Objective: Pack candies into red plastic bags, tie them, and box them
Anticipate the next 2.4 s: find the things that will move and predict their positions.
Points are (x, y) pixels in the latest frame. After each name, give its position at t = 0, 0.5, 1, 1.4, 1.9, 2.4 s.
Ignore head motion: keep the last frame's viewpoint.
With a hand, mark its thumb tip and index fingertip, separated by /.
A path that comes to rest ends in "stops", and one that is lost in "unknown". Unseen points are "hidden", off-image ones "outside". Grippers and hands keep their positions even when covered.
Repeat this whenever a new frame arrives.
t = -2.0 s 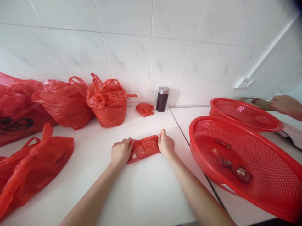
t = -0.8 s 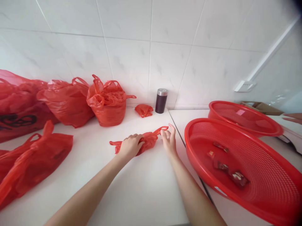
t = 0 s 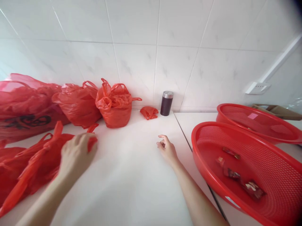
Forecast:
small red plastic candy bag: (90, 141) (84, 148) stops
small red plastic candy bag: (149, 112) (149, 112) (137, 131) (137, 152) (137, 149) (132, 159)
left hand: (98, 143)/(96, 138) (131, 151)/(133, 149) (127, 147)/(122, 134) (121, 143)/(124, 147) (119, 147)/(121, 146) (104, 147)/(104, 139)
right hand: (158, 144)/(158, 138) (149, 125)/(149, 119) (144, 140)/(143, 139) (154, 155)/(152, 149) (145, 154)/(136, 150) (159, 168)/(155, 168)

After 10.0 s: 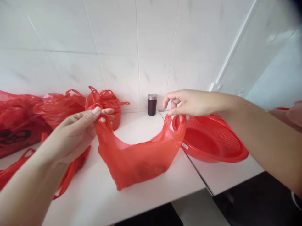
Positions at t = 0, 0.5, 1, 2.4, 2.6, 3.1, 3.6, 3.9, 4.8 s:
small red plastic candy bag: (139, 160) (130, 153) (120, 147) (126, 177) (123, 164) (128, 162) (133, 154) (134, 151) (136, 150)
left hand: (98, 107)/(107, 114) (137, 127)/(141, 124) (126, 114)/(129, 122) (117, 156)/(125, 147) (100, 155)/(108, 161) (114, 151)/(119, 154) (115, 147)/(117, 154) (120, 146)/(121, 149) (120, 140)/(120, 137)
right hand: (168, 111)/(165, 108) (109, 96)/(110, 94) (124, 125)/(125, 126) (127, 139)/(116, 140) (151, 130)/(142, 138) (141, 146)/(138, 138) (147, 137)/(144, 137) (147, 137)/(146, 139) (155, 130)/(154, 136)

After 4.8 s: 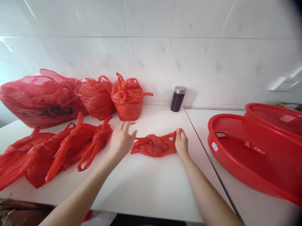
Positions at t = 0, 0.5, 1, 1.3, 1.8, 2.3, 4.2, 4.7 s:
small red plastic candy bag: (154, 146) (147, 133) hidden outside outside hidden outside hidden
small knotted red bag: (33, 157) (33, 157) (33, 157) (33, 157) (33, 157) (33, 157) (33, 157) (41, 156)
right hand: (179, 129)/(176, 135) (178, 131)/(177, 134) (91, 186)/(89, 178) outside outside outside (41, 221)/outside (42, 222)/outside

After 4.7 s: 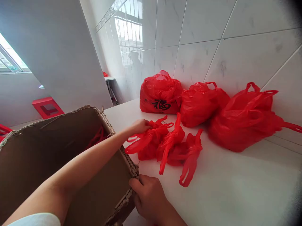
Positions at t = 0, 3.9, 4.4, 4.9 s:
small knotted red bag: (151, 147) (91, 118) (102, 153) (105, 151)
left hand: (153, 126)/(150, 126) (86, 107)/(91, 110) (108, 144)/(108, 146) (125, 108)/(126, 105)

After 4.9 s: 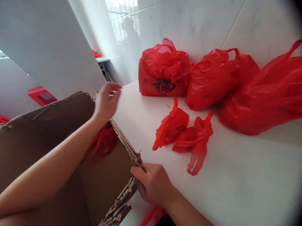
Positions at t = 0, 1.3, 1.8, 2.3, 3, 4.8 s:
small red plastic candy bag: (194, 137) (194, 137) (194, 137) (194, 137) (183, 122) hidden
small knotted red bag: (172, 126) hidden hidden (109, 139) hidden hidden

